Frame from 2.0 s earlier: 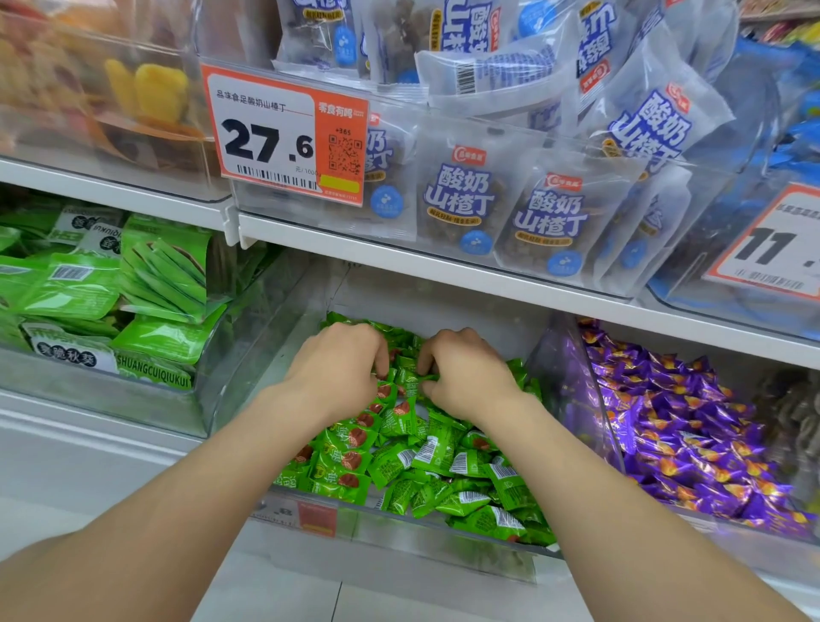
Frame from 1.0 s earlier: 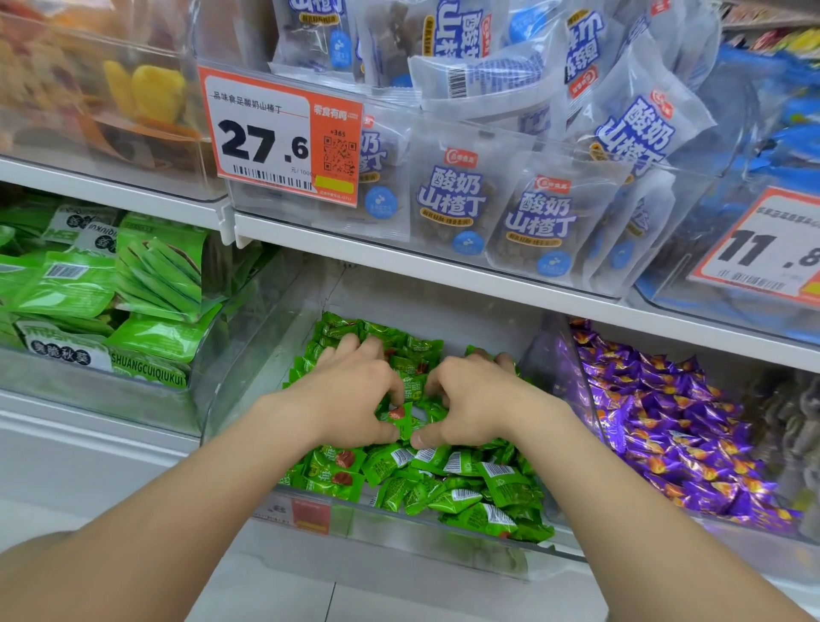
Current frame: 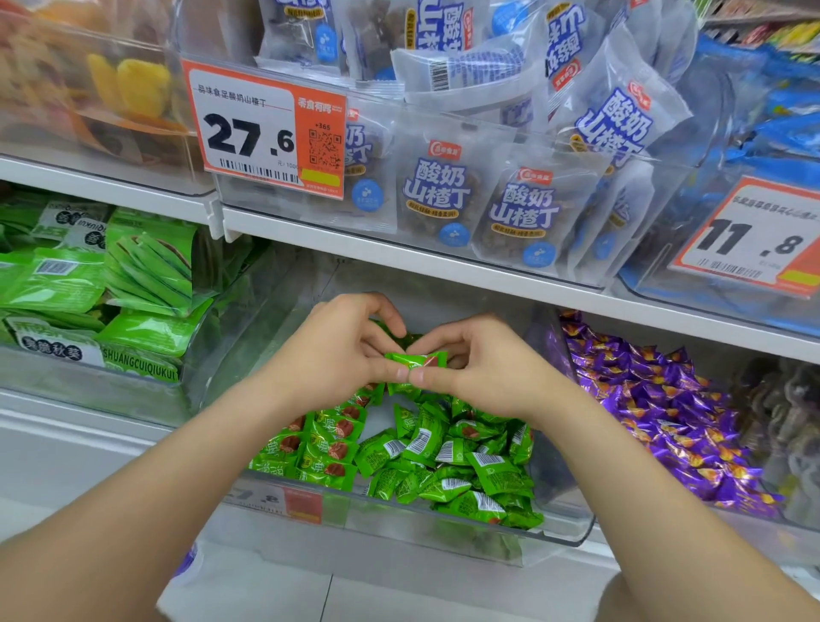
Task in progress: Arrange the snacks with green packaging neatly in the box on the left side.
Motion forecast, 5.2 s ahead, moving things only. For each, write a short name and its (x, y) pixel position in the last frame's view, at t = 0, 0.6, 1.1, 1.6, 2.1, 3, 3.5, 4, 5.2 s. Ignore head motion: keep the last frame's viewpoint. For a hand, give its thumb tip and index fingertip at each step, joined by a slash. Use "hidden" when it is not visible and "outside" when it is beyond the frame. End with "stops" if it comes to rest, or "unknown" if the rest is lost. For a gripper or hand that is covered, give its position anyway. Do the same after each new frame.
small green snack packet: (415, 363) (396, 378) (390, 383) (401, 386) (401, 386) hidden hidden hidden hidden
small green snack packet: hidden hidden hidden hidden (371, 375) (397, 369) (391, 398) (382, 397) (382, 397)
small green snack packet: (381, 451) (381, 451) (381, 451) (381, 451) (381, 451) (381, 451) (381, 451) (379, 447) (388, 427)
left hand: (409, 377)/(398, 341) (367, 379)/(380, 367) (357, 380)/(368, 366) (369, 391)/(377, 383) (387, 390)/(373, 358) (390, 370)/(392, 356) (358, 406)/(367, 385) (318, 376)/(346, 352) (339, 390)/(363, 359)
right hand: (403, 374)/(409, 360) (397, 386)/(400, 365) (400, 391)/(403, 374) (420, 444)/(415, 411) (430, 379)/(424, 380) (391, 393)/(402, 363) (406, 400)/(402, 385) (394, 426)/(388, 413) (399, 432)/(397, 409)

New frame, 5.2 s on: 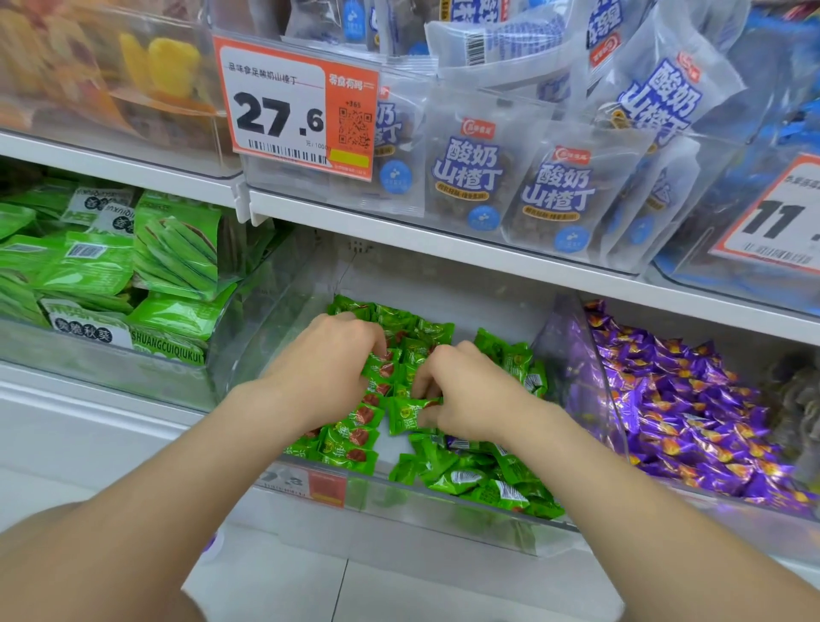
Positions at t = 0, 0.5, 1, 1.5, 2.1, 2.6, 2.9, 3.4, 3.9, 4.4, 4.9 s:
small green snack packet: hidden hidden (426, 436) (431, 422) (420, 352) (410, 411) (396, 422) (394, 425) (394, 425) (394, 425) hidden
small green snack packet: (410, 469) (410, 469) (410, 469) (410, 469) (410, 469) (410, 469) (410, 469) (400, 458) (397, 423) (398, 376) (402, 445)
left hand: (359, 377)/(383, 346) (356, 377)/(384, 345) (387, 390)/(394, 364) (394, 385)/(405, 381) (411, 343)/(409, 349) (348, 365)/(373, 357) (358, 388)/(380, 382) (367, 390)/(383, 381) (383, 431)/(395, 382) (408, 362)/(364, 381) (330, 367)/(350, 349)
right hand: (419, 420)/(416, 397) (410, 421)/(437, 393) (427, 412)/(433, 399) (423, 435)/(428, 402) (426, 367)/(428, 355) (426, 411)/(425, 396) (419, 425)/(418, 411) (383, 468)/(430, 446) (400, 409)/(430, 405) (408, 382)/(415, 375) (427, 441)/(418, 429)

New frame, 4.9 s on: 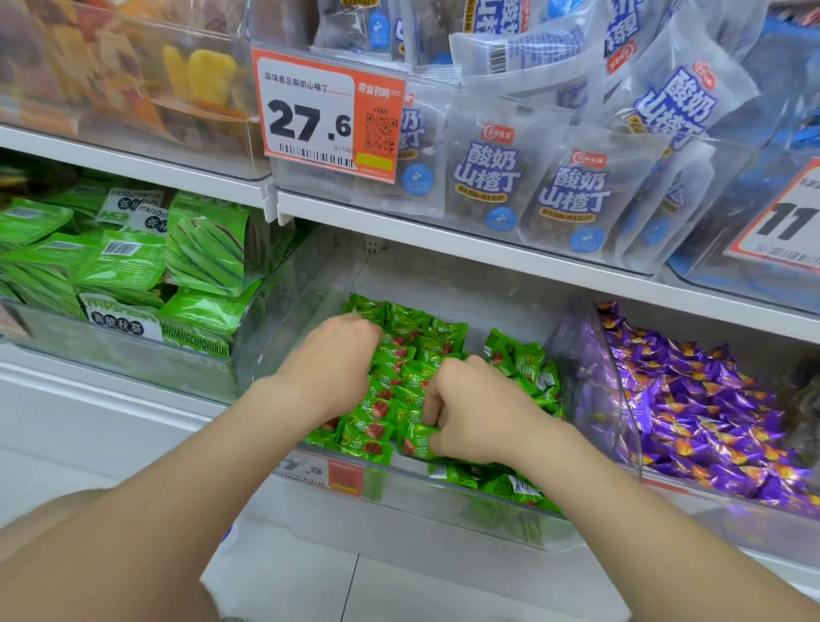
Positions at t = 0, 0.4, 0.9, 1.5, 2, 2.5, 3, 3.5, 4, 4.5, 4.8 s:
small green snack packet: (418, 439) (416, 436) (416, 436) (395, 445) (403, 450) (411, 457) hidden hidden hidden hidden hidden
small green snack packet: hidden hidden hidden hidden (454, 471) (450, 411) (430, 444) (395, 450) (411, 457) stops
purple wrapped candy: (461, 438) (461, 438) (461, 438) (461, 438) (461, 438) (461, 438) (461, 438) (461, 438) (461, 438) (480, 441) (499, 394)
left hand: (347, 364)/(367, 347) (392, 353)/(403, 314) (427, 389)/(416, 387) (371, 447)/(371, 431) (409, 438)/(401, 425) (433, 430)/(440, 393) (388, 438)/(385, 418) (376, 461)/(377, 428) (461, 427)/(457, 414) (482, 437)/(459, 424) (478, 376)/(474, 379)
right hand: (442, 437)/(433, 425) (421, 384)/(432, 377) (423, 409)/(430, 398) (415, 444)/(417, 439) (461, 498)/(421, 467) (459, 397)/(463, 388) (436, 443)/(436, 426) (410, 462)/(413, 458) (486, 446)/(490, 426) (543, 439)/(528, 419) (510, 407)/(522, 379)

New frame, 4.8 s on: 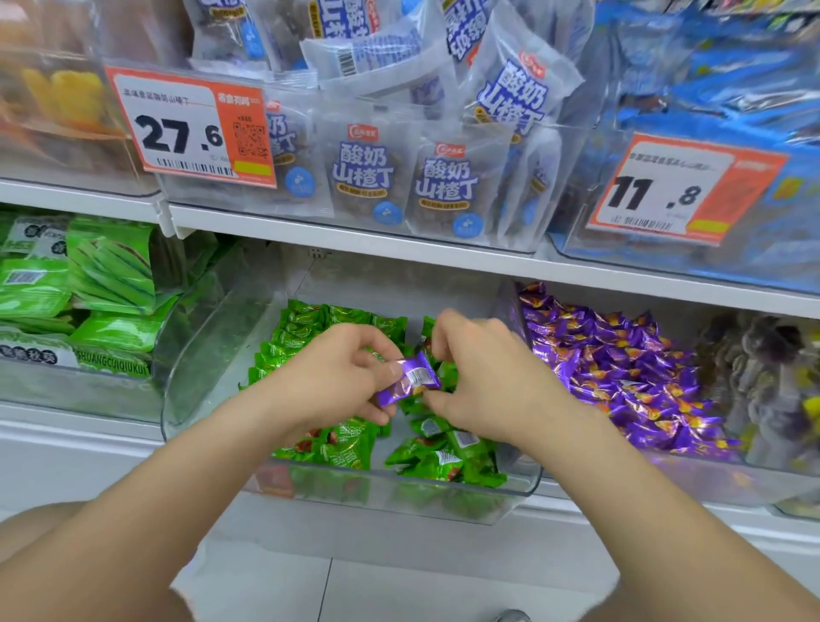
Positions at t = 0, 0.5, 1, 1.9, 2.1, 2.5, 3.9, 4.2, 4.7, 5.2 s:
purple wrapped candy: (407, 380) (523, 381) (576, 378) (558, 367) (549, 364) (554, 367) (555, 365) hidden hidden hidden
small green snack packet: hidden hidden hidden hidden hidden hidden (428, 463) (407, 374) (404, 361) hidden
left hand: (398, 366)/(397, 369) (513, 370)/(518, 378) (510, 383)/(528, 381) (464, 385)/(480, 389) (450, 388)/(466, 393) (465, 392)/(478, 401) (351, 400)/(378, 400) (411, 383)/(409, 349) (356, 341)/(350, 325) (348, 342)/(345, 328)
right hand: (432, 391)/(439, 363) (522, 390)/(522, 389) (585, 383)/(587, 374) (590, 366)/(562, 360) (551, 364)/(549, 371) (570, 368)/(567, 363) (446, 477)/(399, 454) (409, 374)/(410, 361) (389, 378)/(417, 328) (431, 412)/(427, 392)

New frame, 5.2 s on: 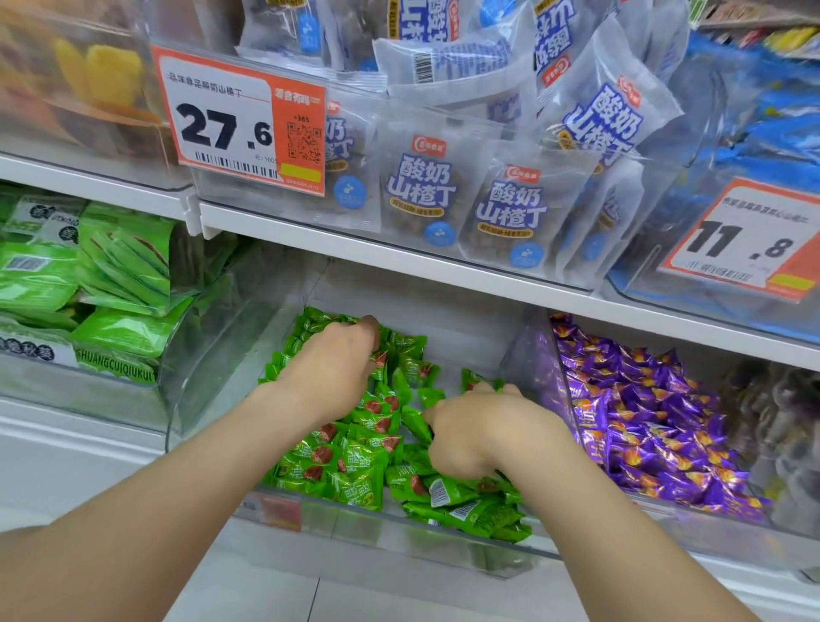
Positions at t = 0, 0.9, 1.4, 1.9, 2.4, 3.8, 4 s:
small green snack packet: hidden (410, 350) (397, 345) (394, 345) (403, 346) (449, 354) (454, 347)
left hand: (366, 360)/(365, 344) (396, 377)/(402, 363) (373, 358)/(371, 358) (371, 363)/(379, 354) (335, 358)/(346, 333) (417, 366)/(415, 341) (400, 379)/(400, 349)
right hand: (453, 444)/(445, 419) (421, 386)/(426, 365) (414, 372)/(404, 357) (412, 369)/(386, 352) (424, 366)/(417, 339) (455, 353)/(463, 355) (461, 363)/(477, 347)

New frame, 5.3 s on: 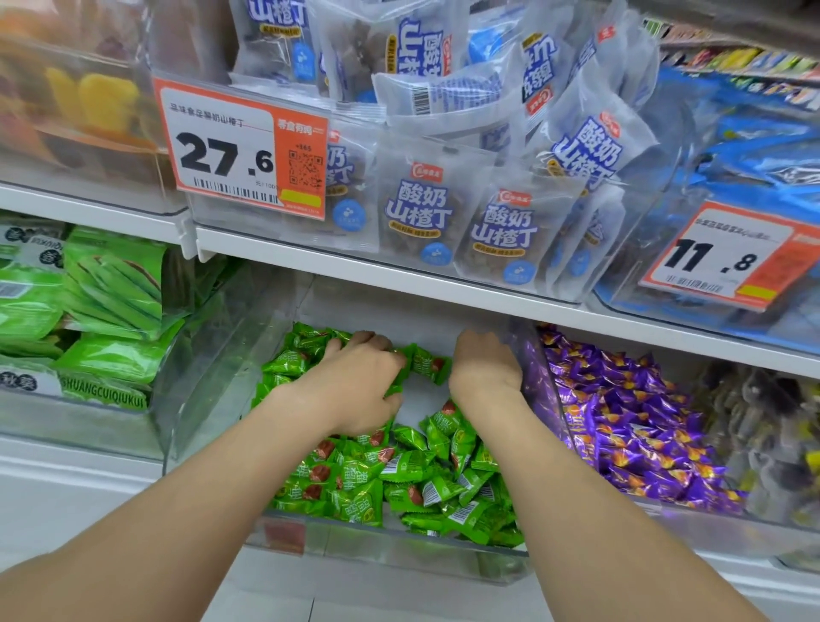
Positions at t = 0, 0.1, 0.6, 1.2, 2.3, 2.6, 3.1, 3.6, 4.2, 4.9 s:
small green snack packet: hidden hidden (439, 438) (439, 438) (439, 438) (440, 436) (445, 371) (426, 366) (419, 365) hidden
small green snack packet: hidden hidden hidden hidden hidden hidden hidden hidden (421, 393) (422, 377)
left hand: (400, 397)/(396, 370) (402, 390)/(404, 368) (430, 367)/(433, 356) (428, 379)/(433, 361) (405, 359)/(425, 347) (397, 386)/(420, 388) (444, 389)/(445, 360) (365, 370)/(389, 355) (371, 384)/(394, 375) (426, 382)/(418, 372)
right hand: (480, 369)/(471, 344) (483, 358)/(473, 338) (460, 358)/(448, 358) (507, 376)/(497, 354) (510, 415)/(478, 390) (450, 419)/(458, 400) (465, 364)/(462, 339) (443, 372)/(441, 344) (441, 383)/(440, 353) (427, 385)/(434, 345)

